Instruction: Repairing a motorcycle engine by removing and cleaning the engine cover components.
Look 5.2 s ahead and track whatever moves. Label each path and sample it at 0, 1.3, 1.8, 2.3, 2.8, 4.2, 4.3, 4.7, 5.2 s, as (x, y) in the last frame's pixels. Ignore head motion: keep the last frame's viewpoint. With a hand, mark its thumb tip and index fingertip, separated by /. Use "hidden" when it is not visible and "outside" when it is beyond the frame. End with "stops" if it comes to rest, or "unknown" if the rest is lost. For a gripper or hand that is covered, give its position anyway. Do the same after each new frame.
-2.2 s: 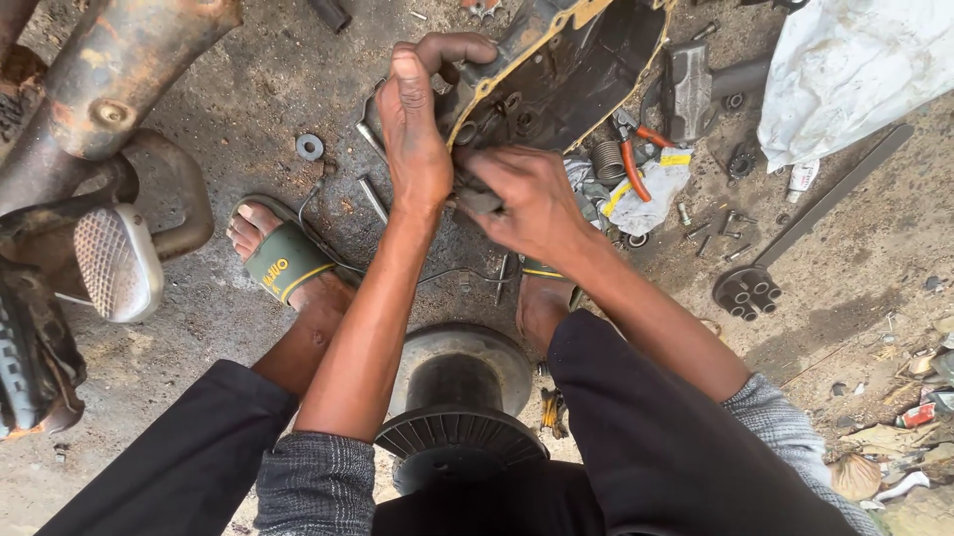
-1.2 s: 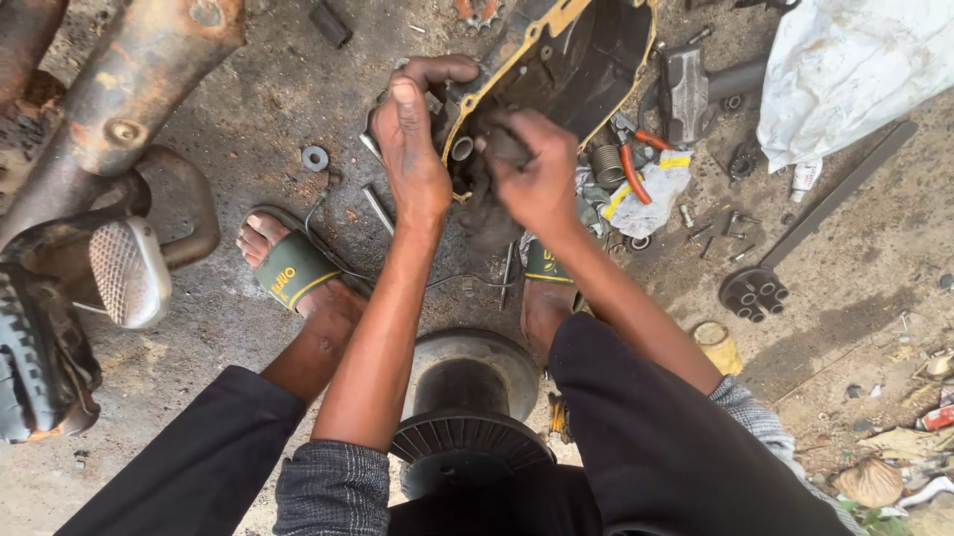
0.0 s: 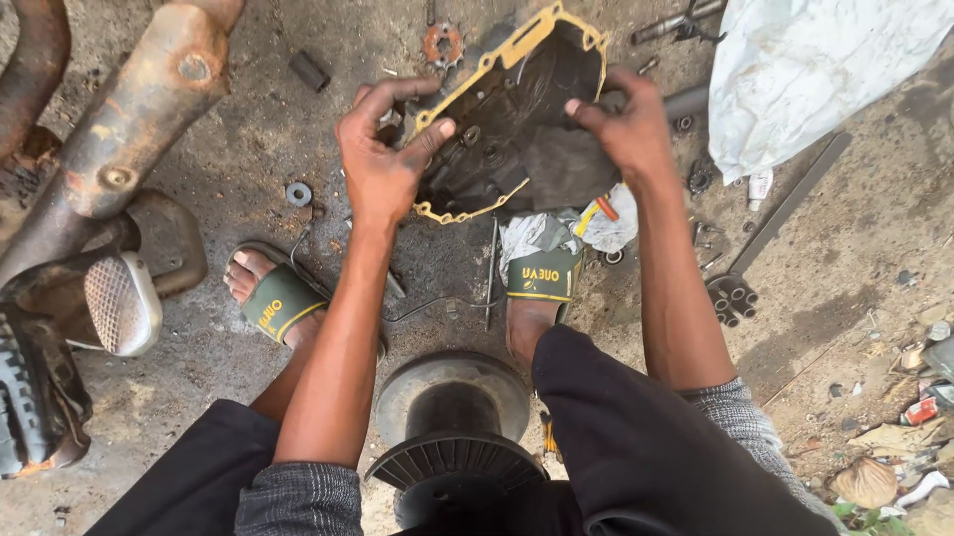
engine cover with yellow gasket: (507, 119) hidden hidden (506, 141) (483, 166) (499, 170) (498, 173) stops
dark greasy rag: (566, 164) (630, 192) (609, 178) (619, 235) (615, 198) (605, 194) (594, 197) (573, 257) (573, 257)
right hand: (578, 105)/(591, 78) (583, 108)/(593, 47) (579, 110)/(585, 64) (622, 159)/(589, 156) (634, 154)/(664, 151) (688, 163)/(678, 165) (623, 202)/(633, 184) (632, 205)/(628, 203) (612, 214)/(619, 157)

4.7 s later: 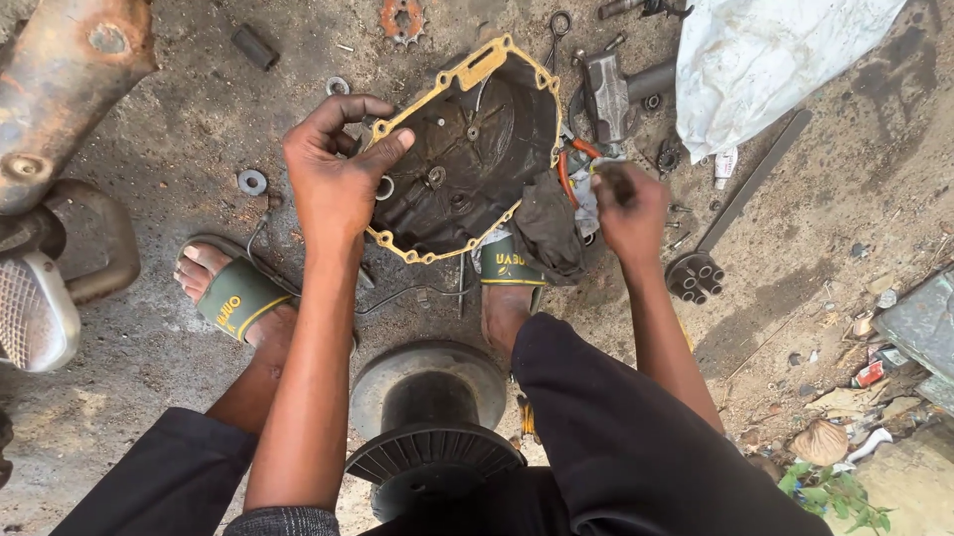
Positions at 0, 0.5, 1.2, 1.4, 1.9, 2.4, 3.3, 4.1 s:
orange-handled pliers: (571, 158) (557, 173) (674, 156) (592, 177) (484, 181) (454, 167) (472, 144) (469, 128)
right hand: (593, 183)/(590, 180) (574, 192)/(580, 133) (735, 153)/(709, 136) (657, 153)/(620, 131) (521, 190)/(501, 140) (500, 188)/(494, 142) (520, 174)/(511, 128) (511, 135)/(508, 126)

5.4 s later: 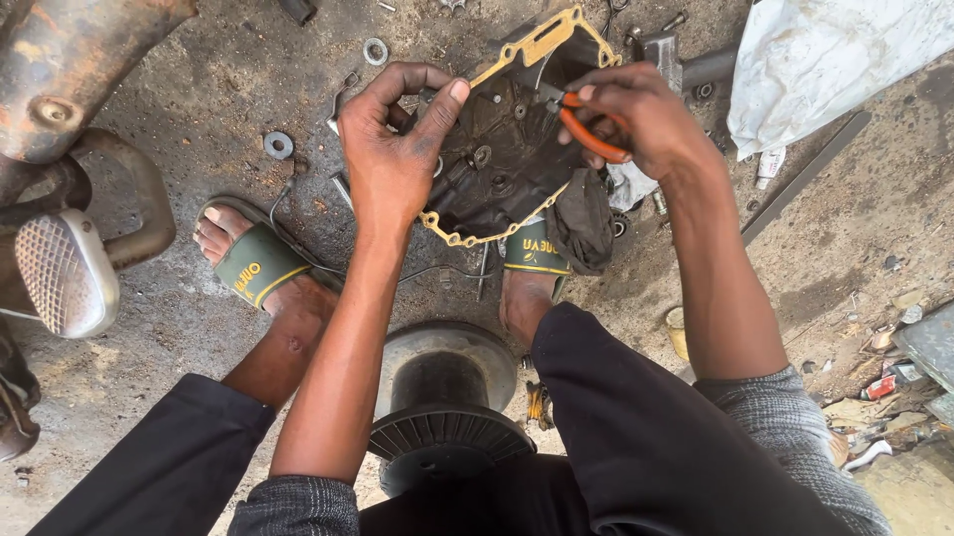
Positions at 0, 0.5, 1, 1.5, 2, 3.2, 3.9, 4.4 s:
orange-handled pliers: (575, 115) (557, 122) (576, 119) (571, 123) (569, 123) (566, 104) (572, 178) (587, 175)
right hand: (585, 103)/(566, 103) (569, 121)/(554, 117) (589, 101)/(567, 107) (576, 110)/(562, 107) (581, 110)/(565, 117) (567, 117)/(564, 121) (580, 193)/(591, 181) (600, 197)/(594, 164)

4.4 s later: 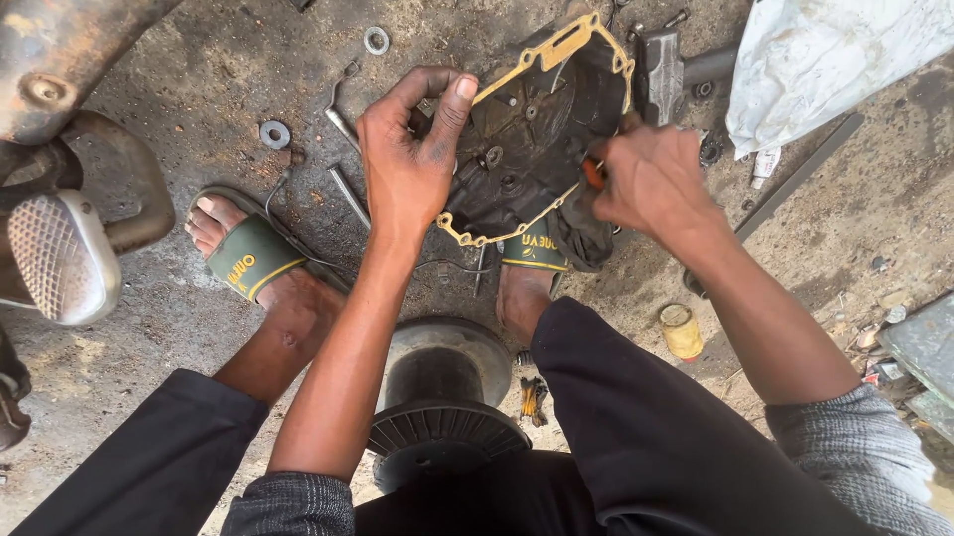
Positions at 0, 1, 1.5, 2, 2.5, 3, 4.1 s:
engine cover with yellow gasket: (529, 131) (542, 128) (576, 110) (562, 130) (540, 126) (523, 117) (498, 125)
orange-handled pliers: (592, 168) (611, 153) (620, 155) (619, 134) (611, 119) (590, 111) (546, 111)
left hand: (469, 78)/(461, 80) (515, 102)/(495, 93) (582, 151)/(544, 109) (556, 128)/(524, 101) (502, 87)/(491, 83) (480, 75)/(468, 69) (426, 62)/(426, 63)
right hand: (604, 191)/(599, 158) (600, 209)/(607, 171) (607, 203)/(613, 172) (610, 185)/(607, 139) (614, 167)/(609, 135) (588, 140)/(587, 92) (551, 141)/(554, 83)

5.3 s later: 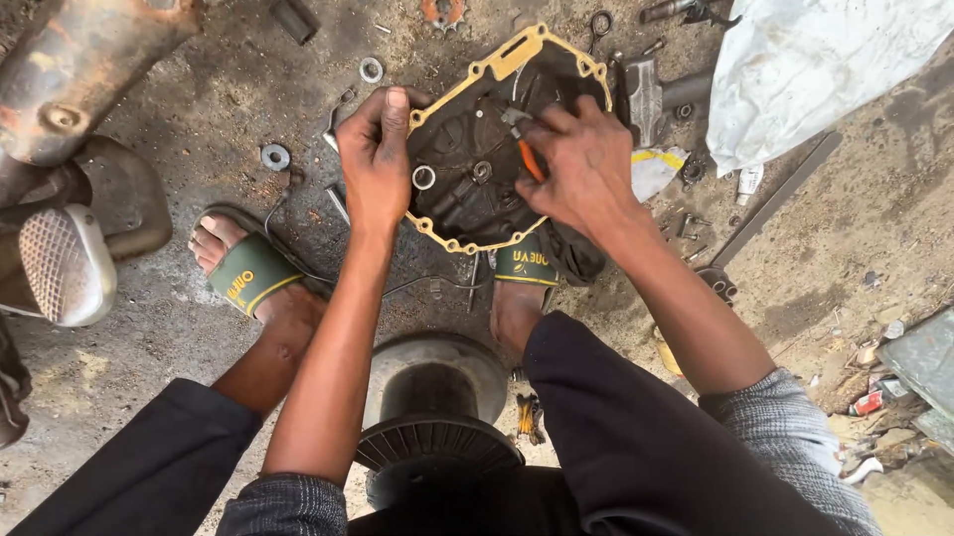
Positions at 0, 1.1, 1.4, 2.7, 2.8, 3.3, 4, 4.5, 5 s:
engine cover with yellow gasket: (499, 144) (493, 151) (499, 151) (514, 146) (515, 147) (524, 145) (520, 142) (523, 140) (515, 143)
orange-handled pliers: (526, 146) (520, 173) (512, 186) (512, 208) (511, 206) (525, 204) (493, 210) (491, 210) (508, 198)
left hand: (400, 93)/(424, 108) (397, 125)/(411, 123) (405, 131)/(417, 131) (446, 117)/(457, 121) (451, 115)/(461, 120) (455, 113)/(466, 117) (443, 107)/(461, 114) (432, 109)/(461, 115) (401, 115)/(448, 118)
right hand: (531, 192)/(528, 138) (529, 205)/(513, 162) (516, 214)/(512, 167) (512, 245)/(511, 197) (515, 243)/(511, 192) (529, 209)/(516, 196) (501, 229)/(490, 194) (497, 236)/(488, 193) (516, 219)/(499, 183)

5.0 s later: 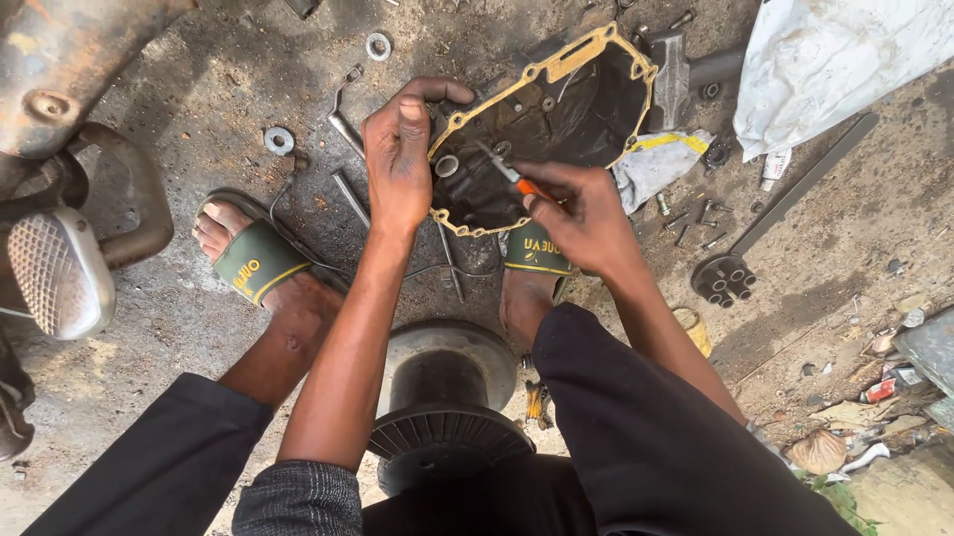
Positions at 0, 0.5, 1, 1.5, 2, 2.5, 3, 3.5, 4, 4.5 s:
engine cover with yellow gasket: (534, 127) (514, 124) (514, 126) (511, 126) (511, 122) (508, 122) (508, 122) (520, 126) (528, 137) (531, 135)
orange-handled pliers: (523, 183) (532, 145) (520, 165) (519, 148) (520, 134) (517, 111) (521, 127) (526, 137) (539, 155) (537, 154)
left hand: (411, 97)/(461, 98) (404, 91)/(427, 93) (396, 91)/(419, 97) (393, 86)/(418, 95) (396, 83)/(419, 89) (395, 83)/(417, 90) (396, 90)/(417, 93) (417, 97)/(434, 96) (441, 108)/(453, 106) (449, 107)/(466, 104)
right hand: (531, 206)/(514, 167) (536, 170)/(531, 126) (527, 193)/(520, 156) (518, 171)/(518, 132) (533, 167)/(524, 128) (539, 160)/(522, 126) (541, 168)/(526, 136) (539, 177)/(531, 147) (546, 173)/(544, 141) (537, 178)/(537, 150)

